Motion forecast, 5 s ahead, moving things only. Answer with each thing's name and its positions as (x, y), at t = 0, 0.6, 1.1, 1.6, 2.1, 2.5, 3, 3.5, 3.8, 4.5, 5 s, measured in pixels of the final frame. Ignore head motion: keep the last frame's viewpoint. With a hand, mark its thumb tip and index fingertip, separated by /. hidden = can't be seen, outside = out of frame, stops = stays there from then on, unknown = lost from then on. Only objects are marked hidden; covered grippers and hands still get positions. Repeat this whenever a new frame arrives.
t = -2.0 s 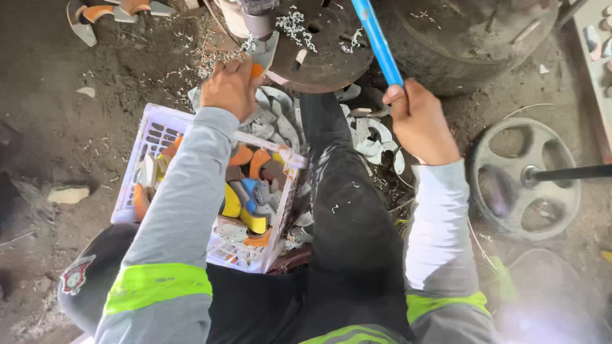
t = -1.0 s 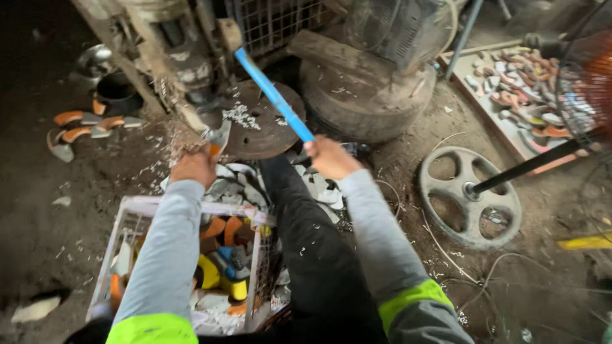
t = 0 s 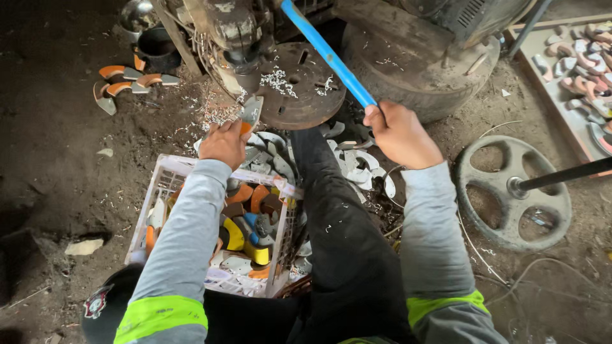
blue drill press lever: (330, 55) (314, 60) (314, 62) (312, 61) (330, 58) (324, 64) (325, 66) (336, 56) (336, 48) (326, 56) (322, 58)
orange and grey curved piece: (248, 122) (244, 123) (245, 124) (244, 123) (250, 111) (251, 108) (253, 110) (261, 114) (332, 214) (245, 112) (247, 111)
left hand: (243, 139)/(237, 125) (242, 139)/(235, 123) (242, 139)/(235, 123) (240, 139)/(235, 127) (249, 124)/(240, 106) (248, 124)/(242, 106) (252, 122)/(241, 103) (260, 137)/(265, 129) (313, 206)/(329, 201) (238, 108)/(244, 110) (240, 107)/(245, 110)
right hand: (369, 107)/(372, 120) (341, 114)/(347, 120) (337, 111)/(342, 116) (337, 111)/(340, 117) (366, 109)/(367, 119) (353, 116)/(356, 126) (350, 119)/(352, 127) (372, 109)/(372, 120) (377, 96)/(380, 113) (365, 107)/(370, 122) (356, 113)/(364, 123)

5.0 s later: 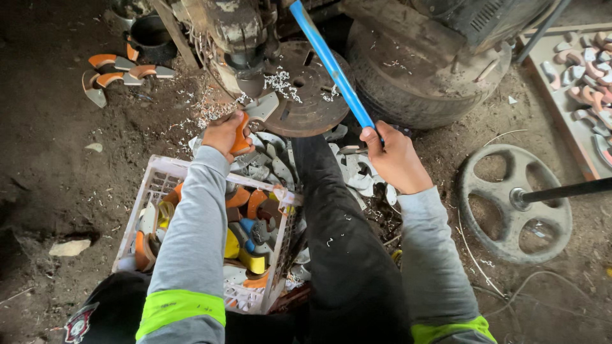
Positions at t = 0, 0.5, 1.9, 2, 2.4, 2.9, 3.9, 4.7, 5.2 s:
blue drill press lever: (332, 67) (336, 67) (332, 72) (326, 72) (329, 70) (336, 68) (332, 70) (356, 65) (343, 72)
orange and grey curved piece: (248, 117) (249, 116) (243, 111) (241, 110) (243, 110) (237, 110) (233, 127) (250, 168) (240, 188)
left hand: (240, 112)/(245, 116) (240, 112)/(246, 116) (234, 108)/(240, 109) (233, 107)/(240, 110) (234, 107)/(238, 109) (228, 109)/(232, 112) (224, 122)/(230, 125) (259, 177)/(248, 172) (230, 158)/(228, 177)
right hand: (366, 129)/(374, 138) (374, 133)/(374, 140) (355, 132)/(359, 144) (354, 130)/(359, 142) (356, 132)/(361, 142) (380, 137)/(380, 147) (363, 132)/(369, 142) (398, 119)/(400, 140) (379, 131)/(382, 148)

